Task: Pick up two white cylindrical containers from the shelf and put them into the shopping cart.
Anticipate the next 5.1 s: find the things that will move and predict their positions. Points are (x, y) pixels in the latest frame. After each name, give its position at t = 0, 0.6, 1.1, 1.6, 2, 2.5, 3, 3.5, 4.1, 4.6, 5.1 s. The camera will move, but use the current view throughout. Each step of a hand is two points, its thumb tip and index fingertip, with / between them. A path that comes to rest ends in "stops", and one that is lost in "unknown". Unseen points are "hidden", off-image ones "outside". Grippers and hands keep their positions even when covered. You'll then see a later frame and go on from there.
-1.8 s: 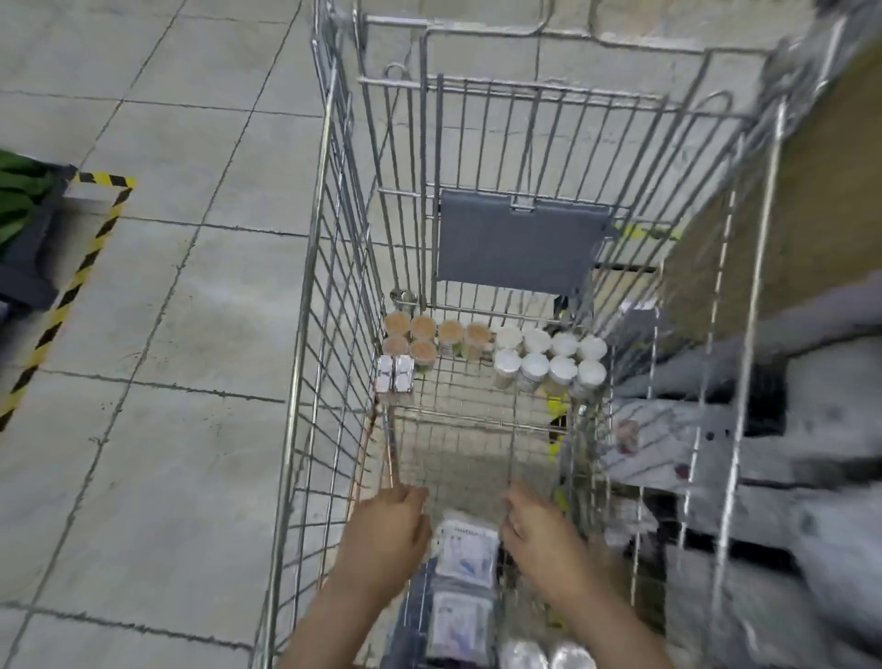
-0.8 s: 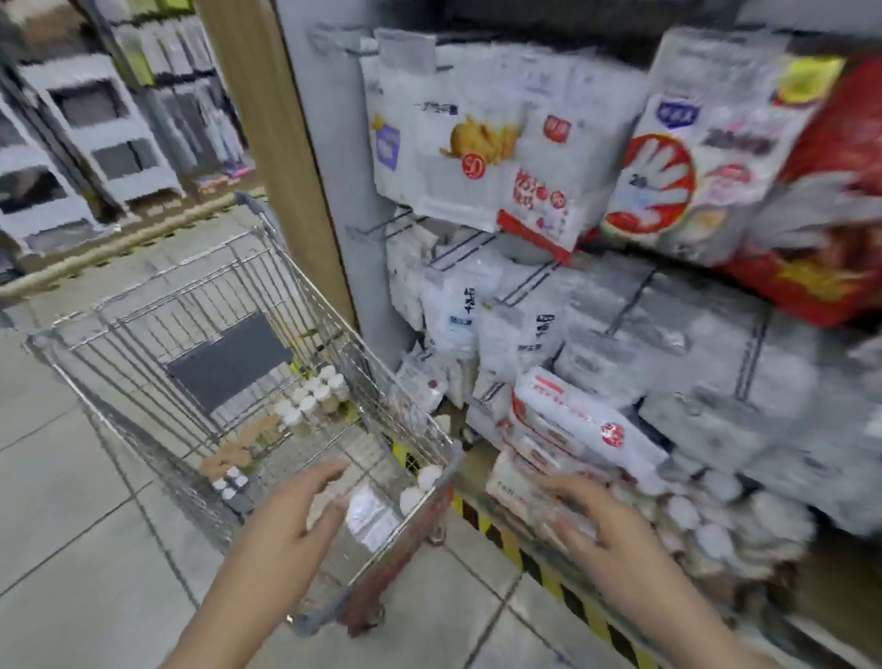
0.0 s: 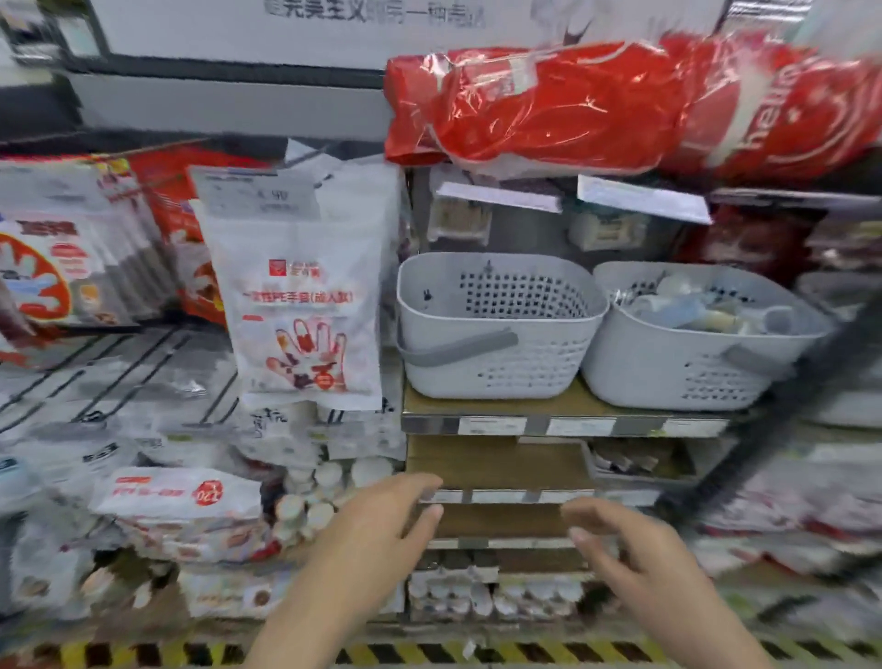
white translucent cotton swab container: hidden (480, 337) (480, 337) (480, 337) (481, 333) (492, 255) (456, 337) (251, 642) outside outside outside
white translucent cotton swab container: hidden hidden hidden hidden hidden (539, 272) (565, 271) (394, 446) outside outside outside
left hand: (443, 489)/(453, 457) (466, 291)/(480, 277) (484, 323)/(484, 319) (468, 354)/(460, 342) (467, 345)/(460, 337) (488, 263)/(480, 243) (451, 345)/(418, 357) (283, 633)/(241, 604) outside outside outside
right hand: (562, 528)/(553, 514) (565, 301)/(553, 300) (518, 340)/(508, 326) (527, 369)/(521, 366) (528, 360)/(527, 354) (528, 312)/(522, 259) (544, 337)/(528, 270) (375, 481)/(336, 439) outside outside outside

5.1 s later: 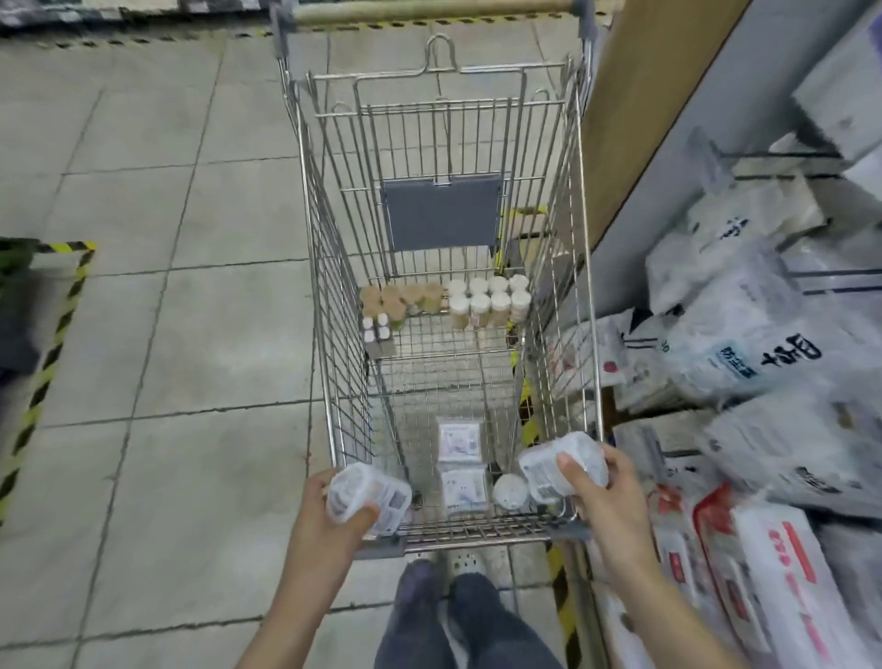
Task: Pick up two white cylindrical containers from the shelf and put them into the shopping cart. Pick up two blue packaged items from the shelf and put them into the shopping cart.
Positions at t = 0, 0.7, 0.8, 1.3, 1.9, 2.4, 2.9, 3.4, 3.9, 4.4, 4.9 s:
white translucent cotton swab container: (369, 498) hidden hidden hidden hidden hidden (382, 510) hidden hidden hidden hidden
white translucent cotton swab container: (562, 466) (427, 482) (424, 482) (422, 497) (422, 499) (425, 500) (425, 500) hidden hidden hidden hidden
left hand: (371, 512)/(351, 474) (386, 504)/(397, 471) (388, 501)/(397, 471) (395, 503)/(393, 483) (393, 498)/(394, 480) (398, 482)/(405, 465) (391, 491)/(413, 465) outside unknown
right hand: (555, 459)/(574, 448) (415, 498)/(423, 473) (418, 498)/(420, 469) (417, 505)/(420, 480) (422, 511)/(422, 475) (441, 485)/(445, 472) (533, 543)/(524, 538) outside unknown

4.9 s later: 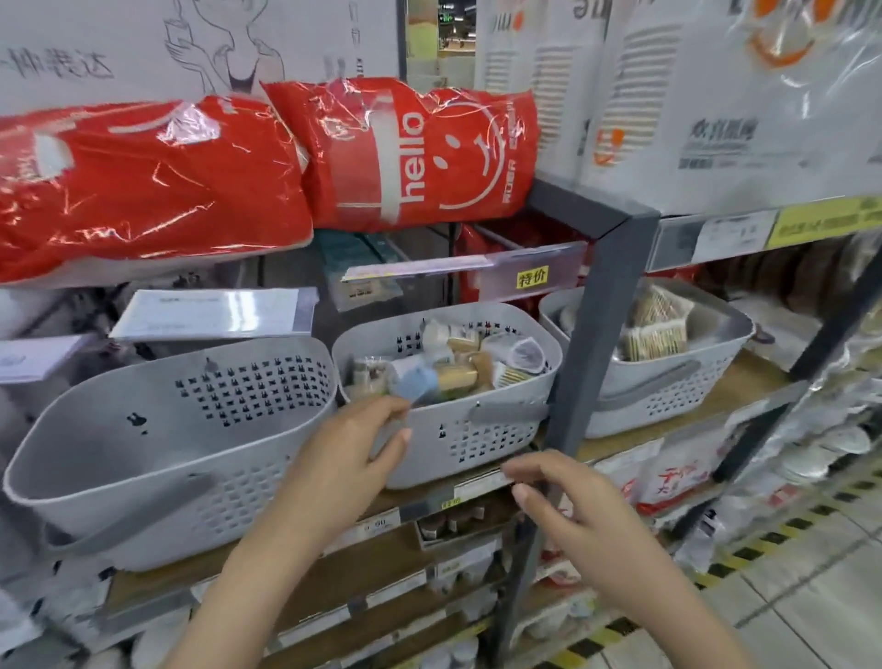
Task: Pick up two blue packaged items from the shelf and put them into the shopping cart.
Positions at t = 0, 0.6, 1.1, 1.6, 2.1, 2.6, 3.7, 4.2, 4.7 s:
blue-lidded toothpick box: (427, 382) (430, 379) (433, 358) (490, 326) (487, 328) (484, 334) outside hidden hidden
blue-lidded toothpick box: hidden hidden hidden hidden (429, 401) (413, 356) hidden hidden hidden
left hand: (413, 426)/(420, 396) (363, 387)/(372, 367) (373, 383)/(379, 362) (427, 396)/(426, 412) (442, 389)/(428, 411) (408, 351)/(404, 337) unknown
right hand: (511, 480)/(492, 463) (435, 387)/(422, 359) (448, 363)/(440, 339) (496, 337)/(495, 307) (495, 337)/(493, 309) (492, 340)/(488, 315) outside unknown

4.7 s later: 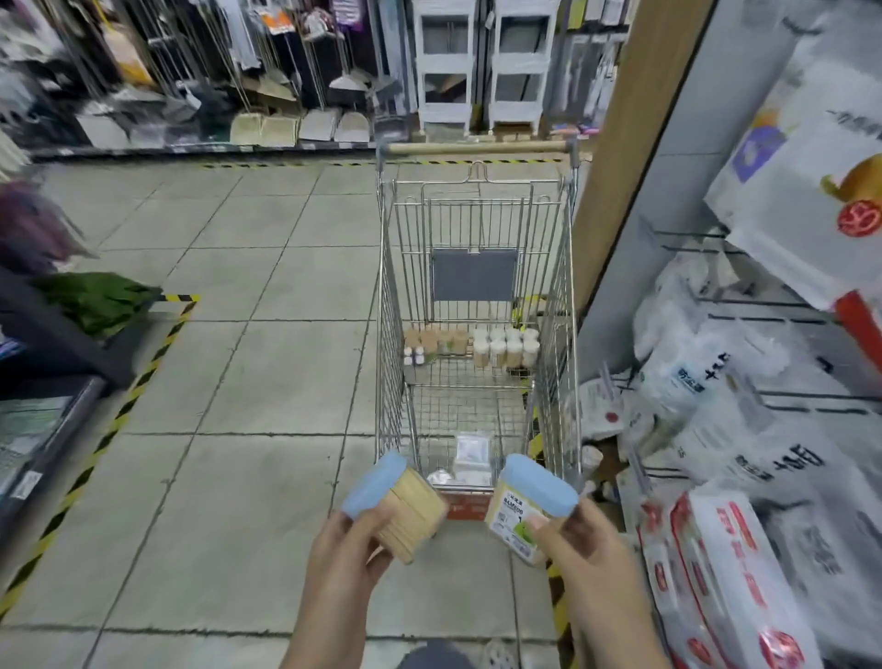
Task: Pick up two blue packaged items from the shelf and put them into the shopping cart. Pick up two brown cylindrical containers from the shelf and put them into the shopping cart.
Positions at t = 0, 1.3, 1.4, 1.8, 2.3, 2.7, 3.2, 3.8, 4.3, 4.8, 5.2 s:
blue-lidded toothpick box: (531, 509) (472, 358) (470, 361) (463, 359) stops
blue-lidded toothpick box: (395, 506) (443, 358) (446, 358) stops
left hand: (408, 517)/(392, 480) (448, 362)/(444, 360) (454, 356)/(449, 361) (456, 365)/(451, 356) (451, 367)/(446, 361) (445, 383)/(447, 382) (446, 391)/(452, 384) (476, 412)/(495, 397) outside unknown
right hand: (522, 523)/(530, 496) (470, 371)/(469, 365) (468, 376)/(469, 366) (458, 371)/(460, 360) (462, 382)/(461, 360) (478, 396)/(474, 390) (496, 400)/(490, 394) (601, 519)/(598, 493) outside unknown

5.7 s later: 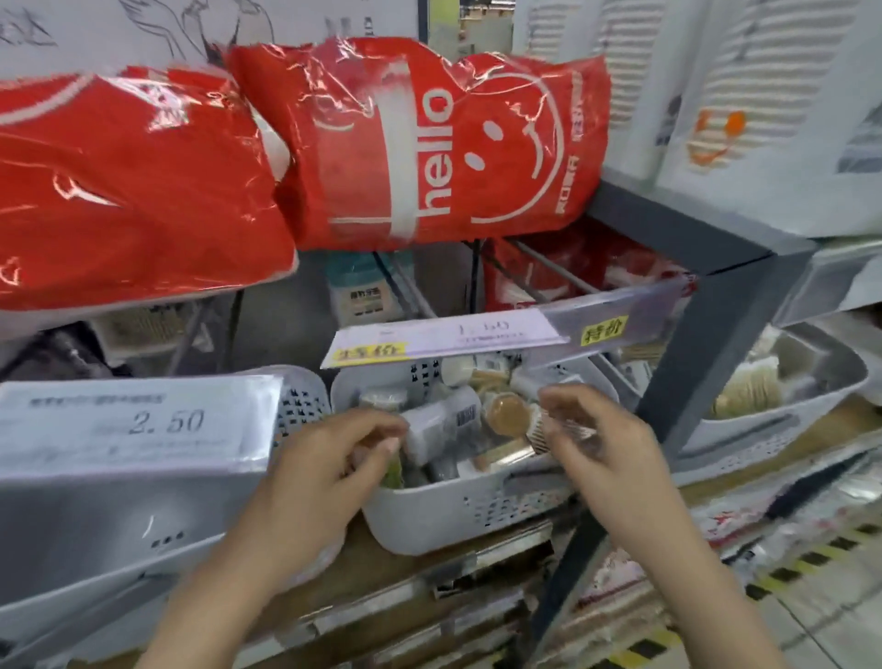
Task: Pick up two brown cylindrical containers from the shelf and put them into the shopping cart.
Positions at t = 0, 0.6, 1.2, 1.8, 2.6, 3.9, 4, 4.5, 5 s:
brown cylindrical toothpick jar: (506, 414) (494, 404) (518, 383) (532, 403) outside hidden hidden hidden hidden
brown cylindrical toothpick jar with green label: (391, 466) (388, 459) (392, 461) (416, 436) hidden hidden hidden hidden hidden
left hand: (398, 443)/(418, 431) (389, 437)/(394, 413) (403, 466)/(378, 438) (458, 447)/(395, 379) unknown
right hand: (539, 421)/(526, 394) (489, 417)/(482, 379) (504, 404)/(517, 363) (498, 444)/(513, 389) outside unknown

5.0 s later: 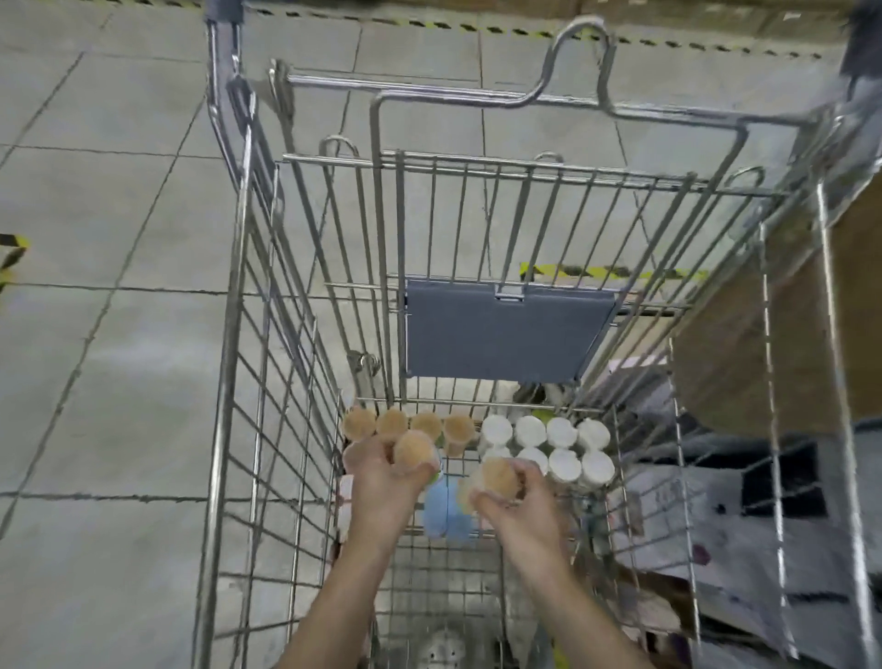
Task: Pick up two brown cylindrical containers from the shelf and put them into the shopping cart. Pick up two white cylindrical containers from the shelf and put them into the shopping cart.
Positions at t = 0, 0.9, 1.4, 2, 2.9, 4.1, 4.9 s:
brown cylindrical toothpick jar: (492, 483) (458, 455) (454, 457) (475, 468) hidden hidden hidden
brown cylindrical toothpick jar with green label: (416, 454) (429, 454) (428, 459) (441, 465) hidden hidden hidden
left hand: (433, 465)/(410, 438) (425, 457)/(423, 417) (426, 460)/(422, 430) (435, 553)/(437, 510) unknown
right hand: (469, 502)/(491, 473) (452, 471)/(461, 443) (455, 459)/(465, 438) (535, 572)/(527, 550) unknown

